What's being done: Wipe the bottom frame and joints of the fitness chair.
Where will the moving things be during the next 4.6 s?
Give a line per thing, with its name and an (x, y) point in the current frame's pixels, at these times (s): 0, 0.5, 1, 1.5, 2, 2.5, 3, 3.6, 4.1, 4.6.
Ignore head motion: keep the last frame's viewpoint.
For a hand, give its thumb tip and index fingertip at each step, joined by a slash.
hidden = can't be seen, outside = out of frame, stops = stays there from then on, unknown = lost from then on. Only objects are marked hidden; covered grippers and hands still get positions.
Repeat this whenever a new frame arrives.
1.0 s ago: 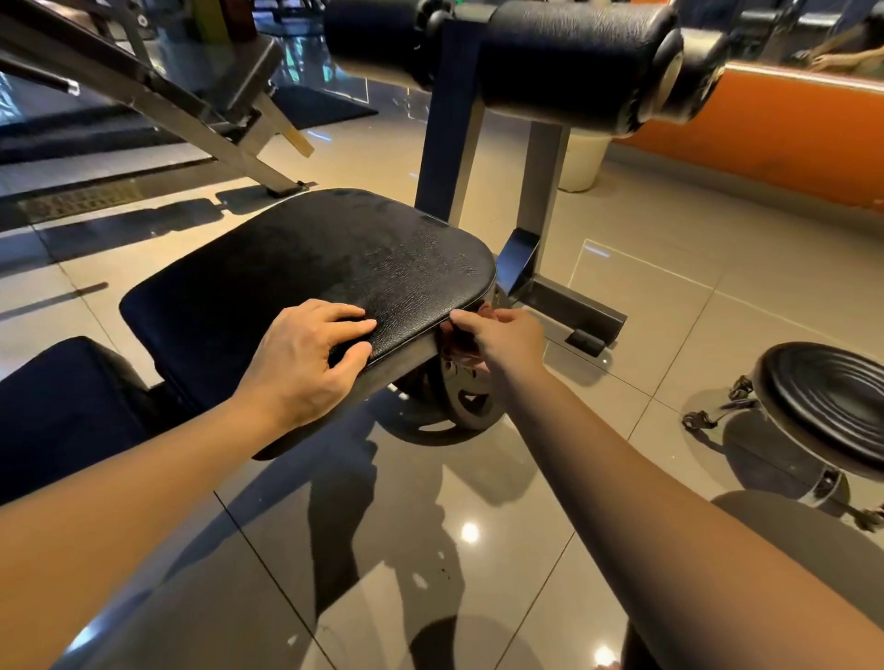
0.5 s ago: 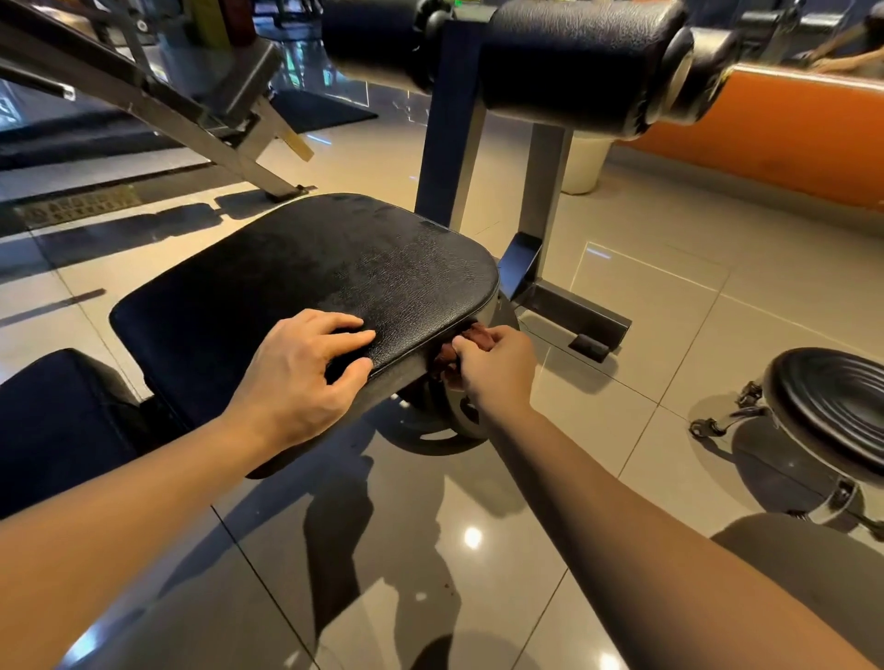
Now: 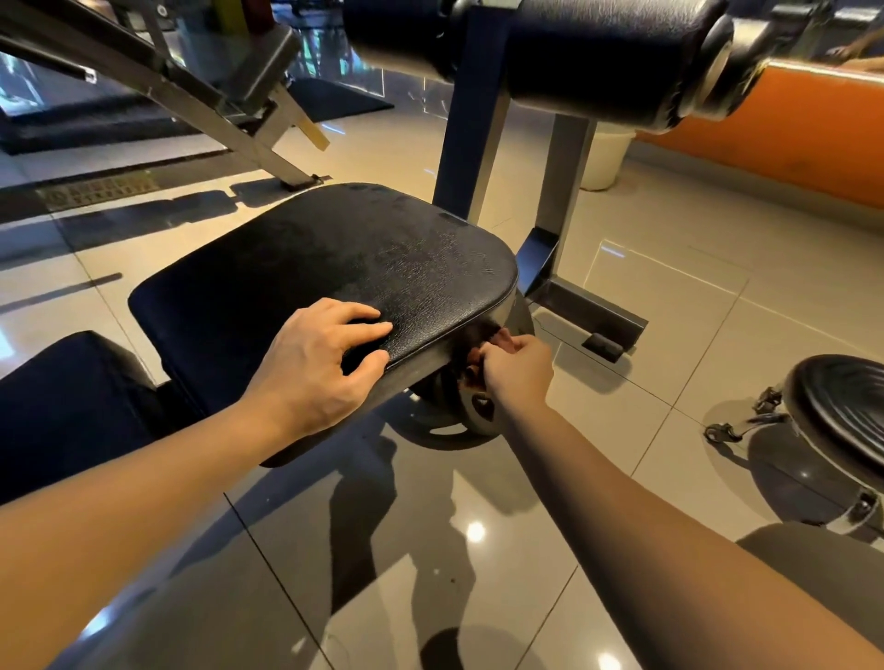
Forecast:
dark red cloth: (485, 354) (442, 358) (384, 397) (318, 453) (390, 400) (353, 451) (387, 399) (271, 482) outside hidden
left hand: (384, 349)/(389, 324) (371, 341)/(386, 324) (329, 373)/(328, 338) (297, 395)/(304, 344) (297, 394)/(305, 343) (295, 398)/(301, 352) (295, 400)/(301, 349) (195, 498)/(231, 396) outside unknown
right hand: (483, 343)/(484, 340) (440, 345)/(450, 342) (376, 380)/(389, 376) (306, 431)/(327, 422) (389, 386)/(393, 381) (366, 429)/(358, 433) (408, 382)/(397, 386) (281, 453)/(283, 462) outside unknown

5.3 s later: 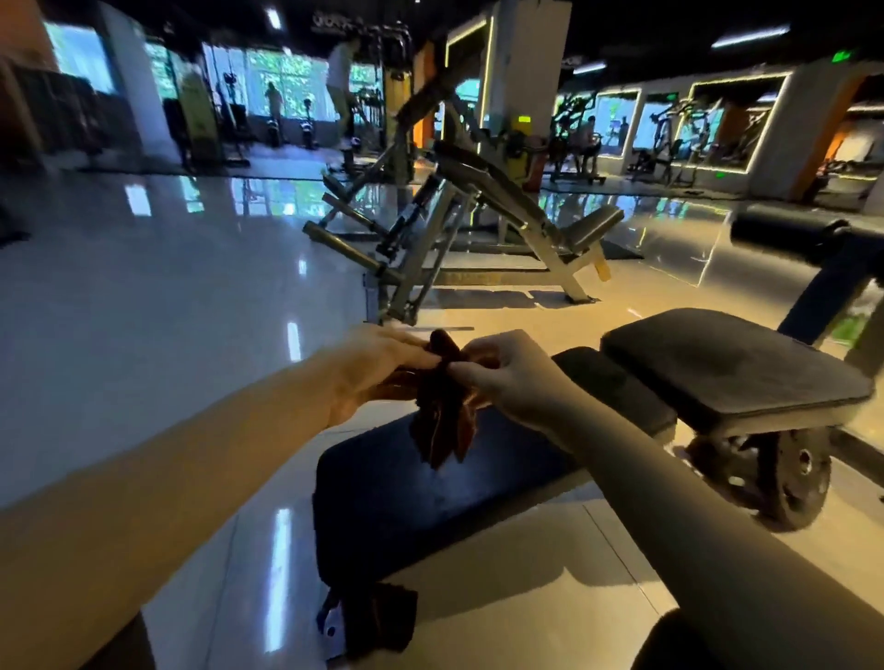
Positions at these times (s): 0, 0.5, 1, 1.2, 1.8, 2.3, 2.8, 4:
dark red cloth: (443, 403) (304, 364) (151, 207) (101, 60) (233, 40) (288, 78) (279, 127) (312, 214)
left hand: (429, 361)/(440, 355) (272, 340)/(278, 341) (105, 201)/(114, 206) (21, 40)/(38, 54) (212, 31)/(200, 35) (288, 73)/(286, 63) (281, 122)/(277, 118) (317, 207)/(318, 213)
right hand: (453, 362)/(451, 373) (340, 326)/(332, 338) (194, 196)/(186, 201) (163, 61)/(154, 70) (260, 35)/(253, 35) (298, 84)/(305, 91) (295, 135)/(289, 134) (317, 213)/(319, 221)

